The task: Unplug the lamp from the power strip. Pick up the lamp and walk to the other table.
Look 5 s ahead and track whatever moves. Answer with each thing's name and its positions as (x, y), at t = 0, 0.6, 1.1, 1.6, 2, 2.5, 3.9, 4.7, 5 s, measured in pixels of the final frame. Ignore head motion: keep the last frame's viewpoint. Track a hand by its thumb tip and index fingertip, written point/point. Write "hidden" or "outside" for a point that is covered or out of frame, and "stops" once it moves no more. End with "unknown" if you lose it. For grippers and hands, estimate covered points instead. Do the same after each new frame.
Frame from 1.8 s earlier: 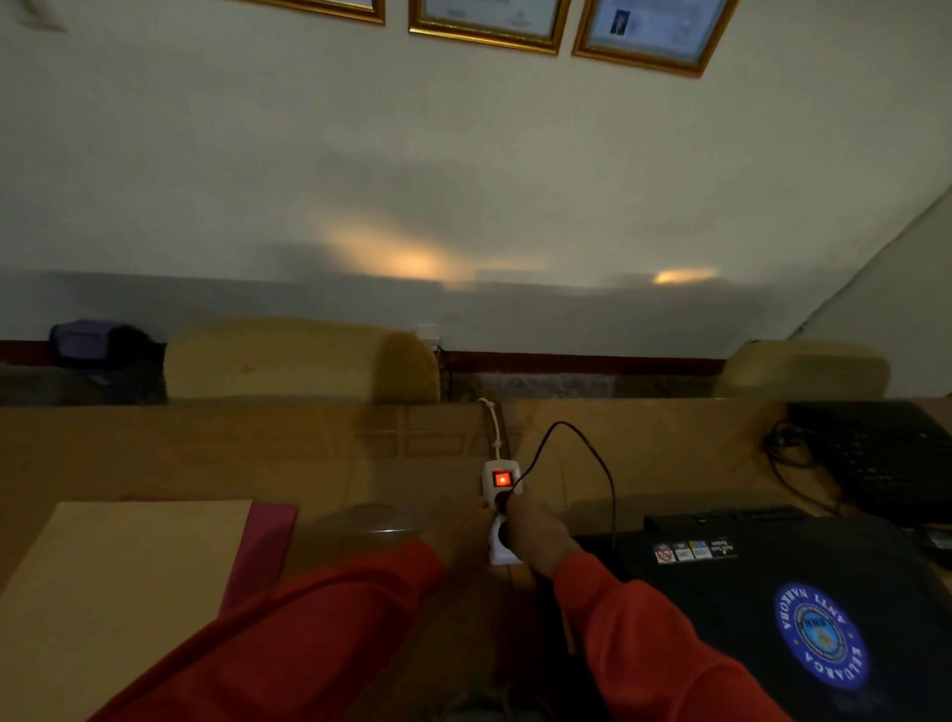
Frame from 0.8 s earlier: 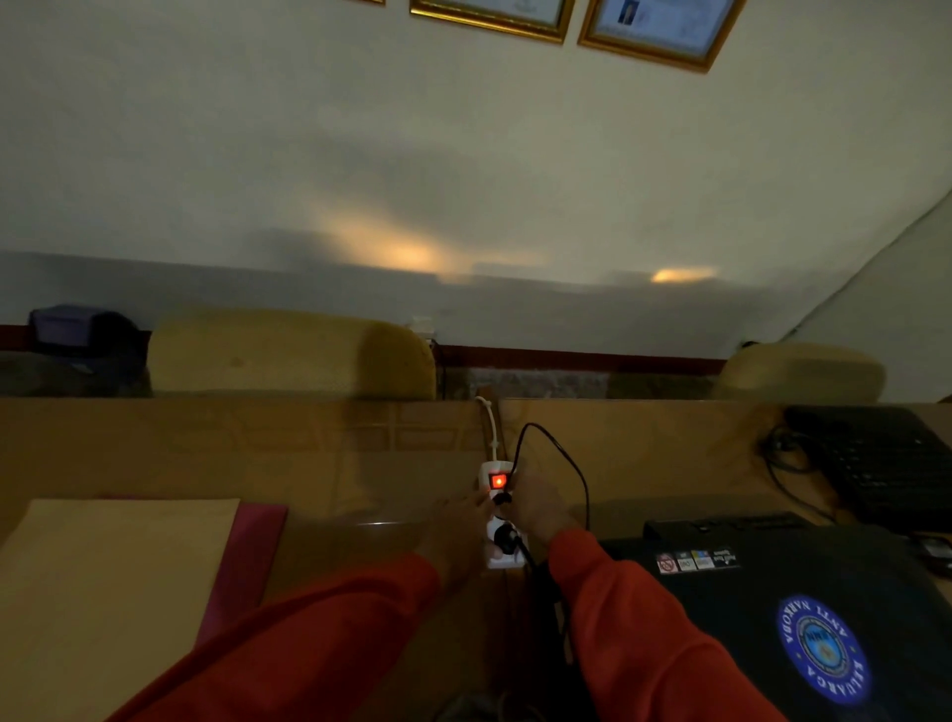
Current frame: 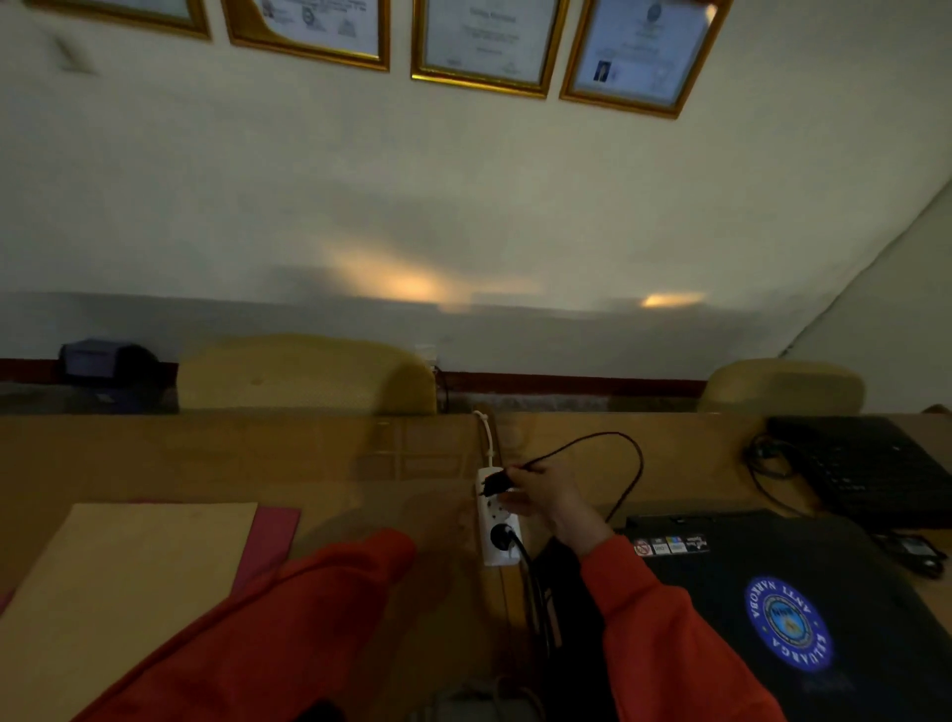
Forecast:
black lamp plug with cord: (497, 482) (494, 579) (505, 655) (476, 701) outside outside hidden hidden hidden
left hand: (467, 516)/(467, 500) (488, 555)/(485, 549) (525, 683)/(516, 631) outside outside outside unknown
right hand: (507, 475)/(503, 475) (510, 568)/(512, 546) (510, 677)/(502, 606) (481, 706)/(475, 692) outside outside unknown

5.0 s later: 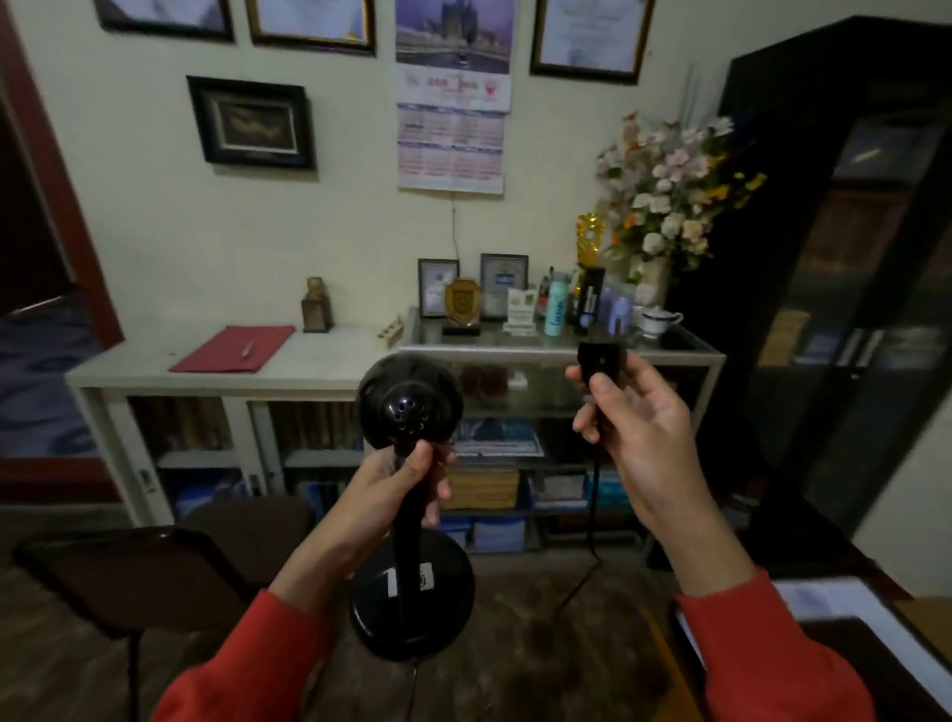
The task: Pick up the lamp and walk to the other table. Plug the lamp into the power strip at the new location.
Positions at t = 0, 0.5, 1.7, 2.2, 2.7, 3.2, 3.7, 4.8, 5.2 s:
black desk lamp: (409, 503) (347, 369) (327, 282) (331, 285) (337, 292) (338, 294) stops
black lamp plug with cord: (599, 362) (443, 262) (359, 197) (355, 199) (373, 230) (378, 270) (385, 315) (380, 326) (380, 325)
left hand: (435, 445)/(456, 461) (355, 327)/(375, 341) (333, 256)/(341, 265) (336, 265)/(344, 271) (345, 276)/(350, 278) (348, 283)/(350, 285) (349, 335)/(341, 326) (368, 344)/(370, 334) (367, 345)/(369, 332)
right hand: (593, 375)/(593, 349) (442, 274)/(438, 256) (358, 205)/(356, 198) (355, 205)/(354, 197) (372, 236)/(370, 228) (378, 273)/(377, 268) (384, 313)/(381, 315) (383, 314)/(384, 319) (384, 322)/(384, 323)

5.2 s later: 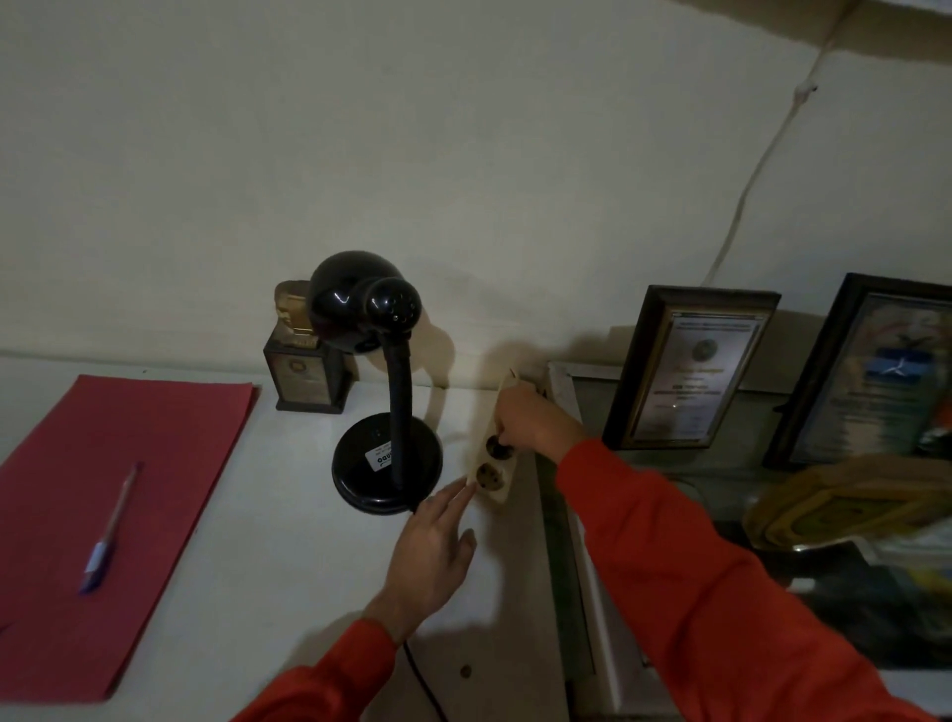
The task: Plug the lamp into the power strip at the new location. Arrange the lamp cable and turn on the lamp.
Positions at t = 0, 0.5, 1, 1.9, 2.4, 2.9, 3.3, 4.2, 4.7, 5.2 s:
black desk lamp: (393, 381) (393, 381) (393, 381) (393, 381) (393, 381) (393, 381) (393, 381) (401, 378) (404, 360) (403, 337)
black lamp plug with cord: (500, 445) (500, 446) (497, 447) (518, 475) (523, 475) (501, 446) (495, 431) (496, 440) stops
left hand: (470, 530)/(472, 477) (470, 536)/(472, 480) (468, 535)/(472, 479) outside (464, 598)/(448, 599) (455, 523)/(453, 531) (411, 523)/(409, 533) (394, 484)/(354, 438) (389, 489)/(368, 453) (386, 458)/(383, 434)
right hand: (508, 433)/(510, 442) (504, 425)/(503, 426) (500, 436)/(503, 425) (634, 619)/(619, 573) (582, 559)/(589, 553) (502, 481)/(499, 480) (476, 478)/(467, 465) (402, 414)/(415, 394) (419, 384)/(429, 366) (424, 357)/(427, 337)

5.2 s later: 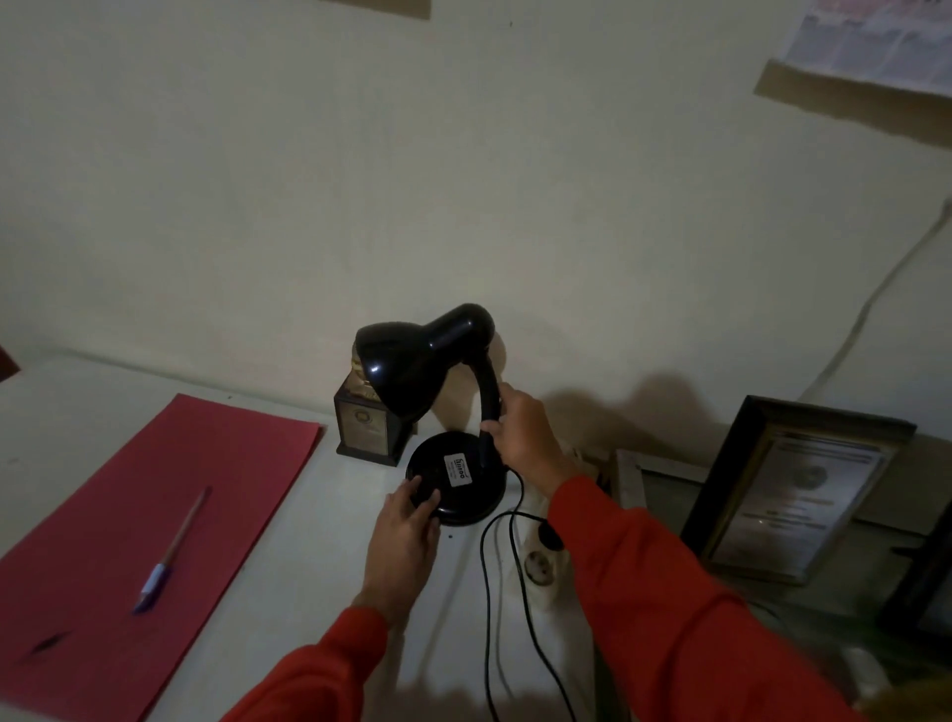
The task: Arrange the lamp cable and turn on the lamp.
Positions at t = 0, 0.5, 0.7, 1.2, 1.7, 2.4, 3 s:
left hand: (432, 523)/(433, 495) (434, 516)/(422, 464) (437, 512)/(423, 461) (440, 515)/(427, 466) (439, 511)/(428, 466) (430, 522)/(428, 467) (441, 525)/(438, 469)
right hand: (486, 424)/(492, 403) (481, 450)/(490, 435) (476, 469)/(488, 443) (473, 492)/(485, 446) (476, 492)/(491, 447) (465, 504)/(475, 477) (463, 504)/(474, 481)

